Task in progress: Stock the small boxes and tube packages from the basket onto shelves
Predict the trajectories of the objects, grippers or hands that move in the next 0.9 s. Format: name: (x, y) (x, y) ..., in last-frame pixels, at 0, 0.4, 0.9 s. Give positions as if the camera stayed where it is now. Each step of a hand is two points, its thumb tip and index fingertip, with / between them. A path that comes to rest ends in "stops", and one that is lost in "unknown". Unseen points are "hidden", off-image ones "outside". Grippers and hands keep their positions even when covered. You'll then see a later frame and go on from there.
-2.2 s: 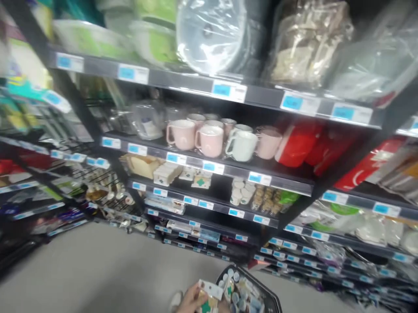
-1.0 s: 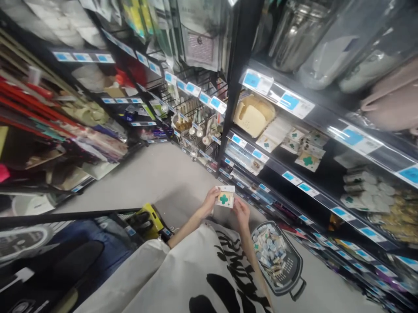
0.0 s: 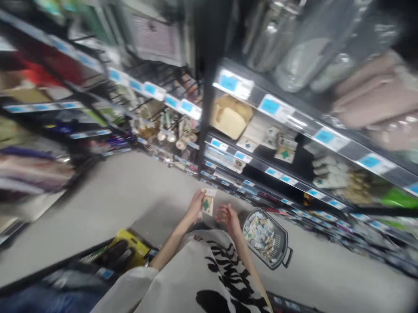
small toothpick box with green cross: (212, 205) (226, 209) (283, 207)
right hand: (229, 204)/(220, 207) (230, 211)/(226, 208) (288, 212)/(282, 207)

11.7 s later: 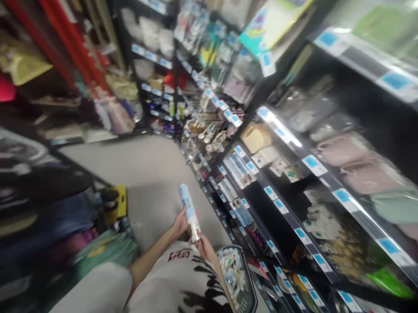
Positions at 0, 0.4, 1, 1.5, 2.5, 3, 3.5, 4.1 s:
light blue tube package: (189, 212) (175, 210) (180, 210) (194, 216) (189, 218) stops
right hand: (199, 232)/(195, 239) (187, 234)/(189, 234) (204, 221)/(206, 220) (219, 224)/(221, 222) (215, 223)/(216, 223) (211, 226)/(209, 230) (211, 225)/(214, 222) (213, 228)/(217, 221)

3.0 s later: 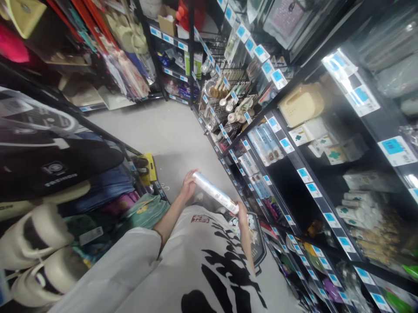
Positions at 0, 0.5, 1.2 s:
right hand: (237, 200)/(234, 202) (237, 200)/(239, 196) (239, 203)/(242, 196)

